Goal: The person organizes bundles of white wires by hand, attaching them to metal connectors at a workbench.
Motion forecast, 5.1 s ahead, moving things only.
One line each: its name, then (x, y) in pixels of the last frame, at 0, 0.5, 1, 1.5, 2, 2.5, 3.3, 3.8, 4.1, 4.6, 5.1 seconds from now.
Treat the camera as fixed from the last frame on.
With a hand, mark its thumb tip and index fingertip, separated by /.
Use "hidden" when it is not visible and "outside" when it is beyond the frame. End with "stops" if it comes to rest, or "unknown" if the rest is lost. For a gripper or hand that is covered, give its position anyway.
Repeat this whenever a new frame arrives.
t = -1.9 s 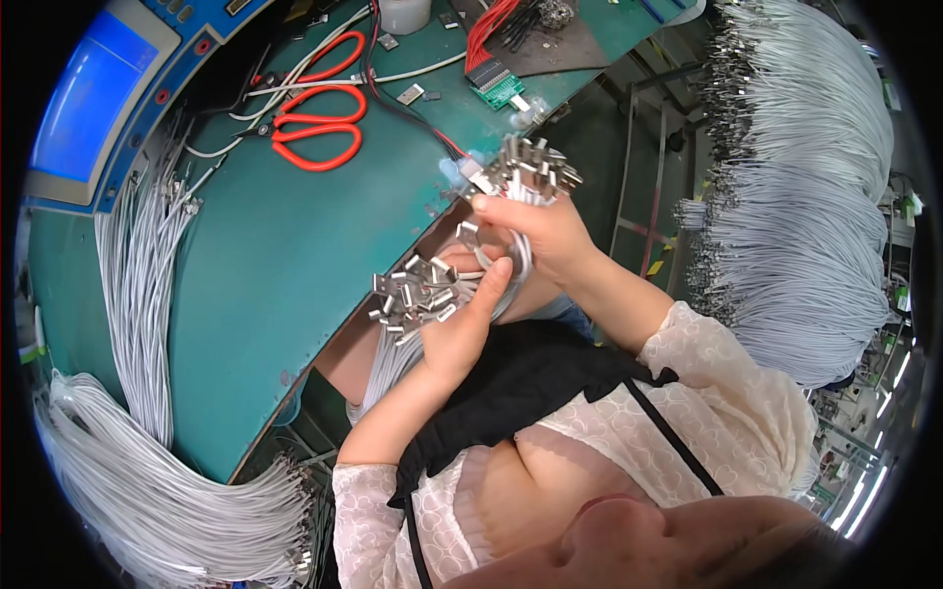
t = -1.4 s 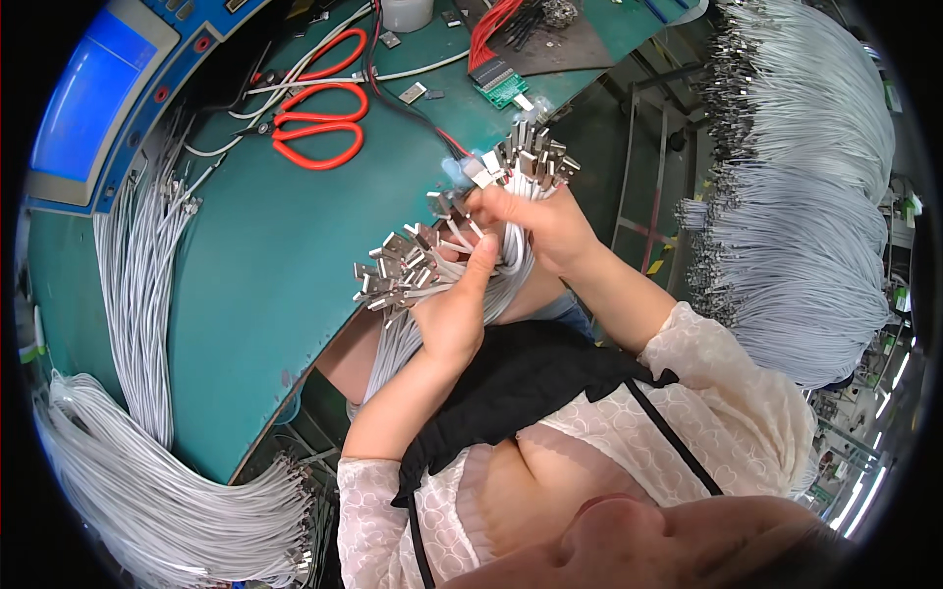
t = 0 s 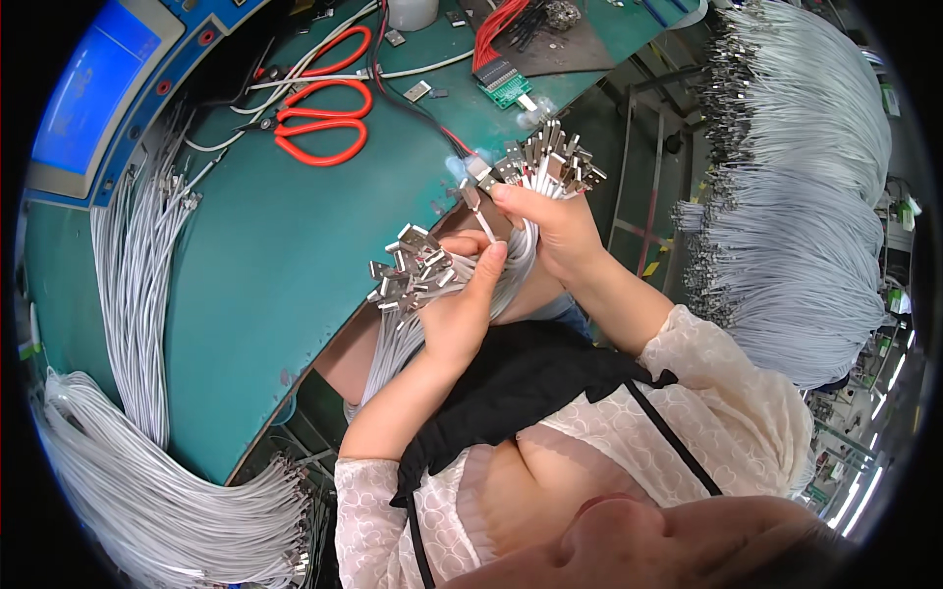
bundle of white cables with metal USB connectors: (449, 274) (447, 280) (446, 287) (482, 312) (472, 300) (454, 279) (450, 266) (461, 284) (456, 280) (458, 283) (461, 272)
left hand: (499, 251)/(483, 253) (492, 252)/(474, 246) (494, 253)/(478, 249) (513, 260)/(499, 265) (509, 254)/(498, 253) (503, 261)/(483, 237) (495, 247)/(476, 241) (505, 259)/(494, 256) (507, 260)/(489, 250) (504, 259)/(489, 256) (502, 254)/(487, 244)
right hand: (504, 191)/(498, 173) (508, 185)/(502, 177) (528, 272)/(510, 259) (534, 259)/(530, 254) (534, 258)/(529, 247) (606, 160)/(621, 136) (504, 184)/(497, 195) (489, 206)/(492, 227) (498, 183)/(495, 205) (497, 192)/(496, 212) (483, 191)/(479, 213)

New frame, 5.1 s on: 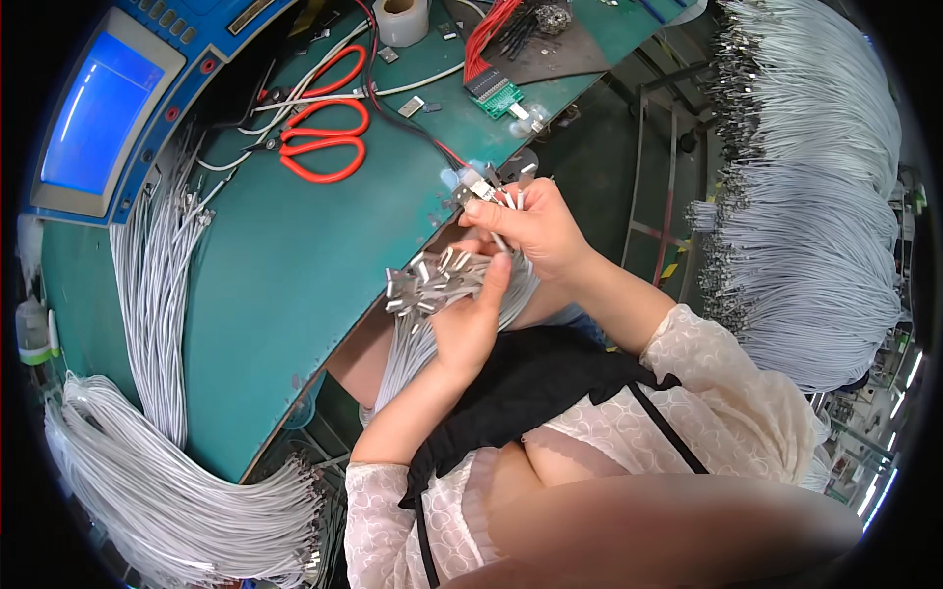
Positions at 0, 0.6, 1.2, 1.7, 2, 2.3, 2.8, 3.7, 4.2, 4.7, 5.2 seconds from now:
left hand: (503, 261)/(489, 251) (500, 256)/(480, 244) (506, 259)/(495, 251) (511, 268)/(499, 263) (507, 269)/(502, 272) (511, 267)/(499, 272) (498, 248)/(489, 250) (513, 278)/(489, 276) (498, 253)/(475, 246) (504, 271)/(482, 255) (490, 246)/(483, 249)
right hand: (478, 201)/(476, 222) (494, 193)/(495, 210) (495, 191)/(494, 202) (500, 204)/(500, 221) (489, 197)/(493, 200) (485, 210)/(489, 211) (494, 195)/(491, 193) (479, 202)/(477, 205) (492, 194)/(491, 190) (499, 206)/(498, 202) (478, 208)/(476, 198)

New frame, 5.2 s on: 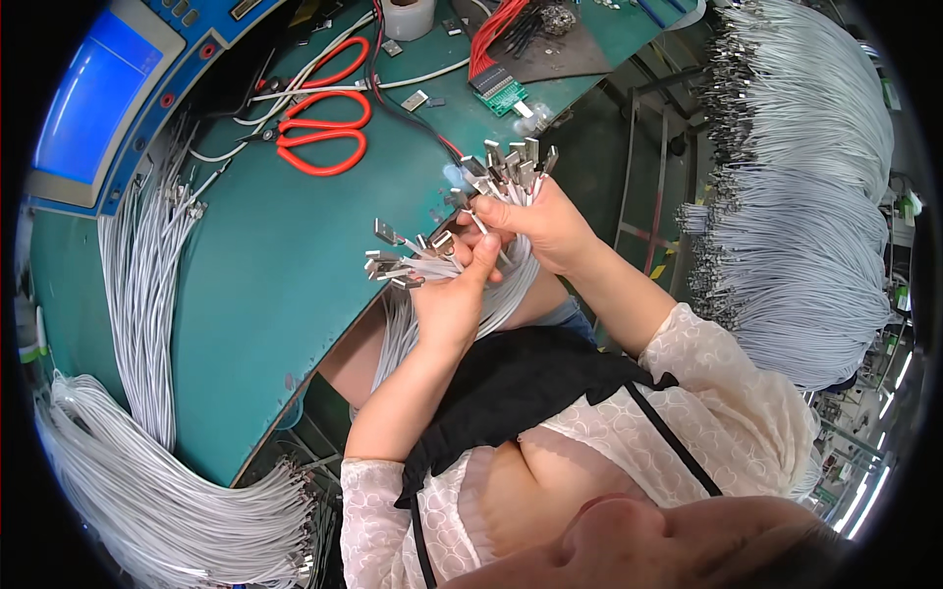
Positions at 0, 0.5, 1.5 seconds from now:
bundle of white cables with metal USB connectors: (448, 268) (461, 277) (464, 287)
left hand: (488, 245)/(481, 248) (492, 267)/(473, 261) (503, 275)/(495, 270)
right hand: (478, 205)/(475, 196) (504, 192)/(507, 187) (482, 201)/(477, 186)

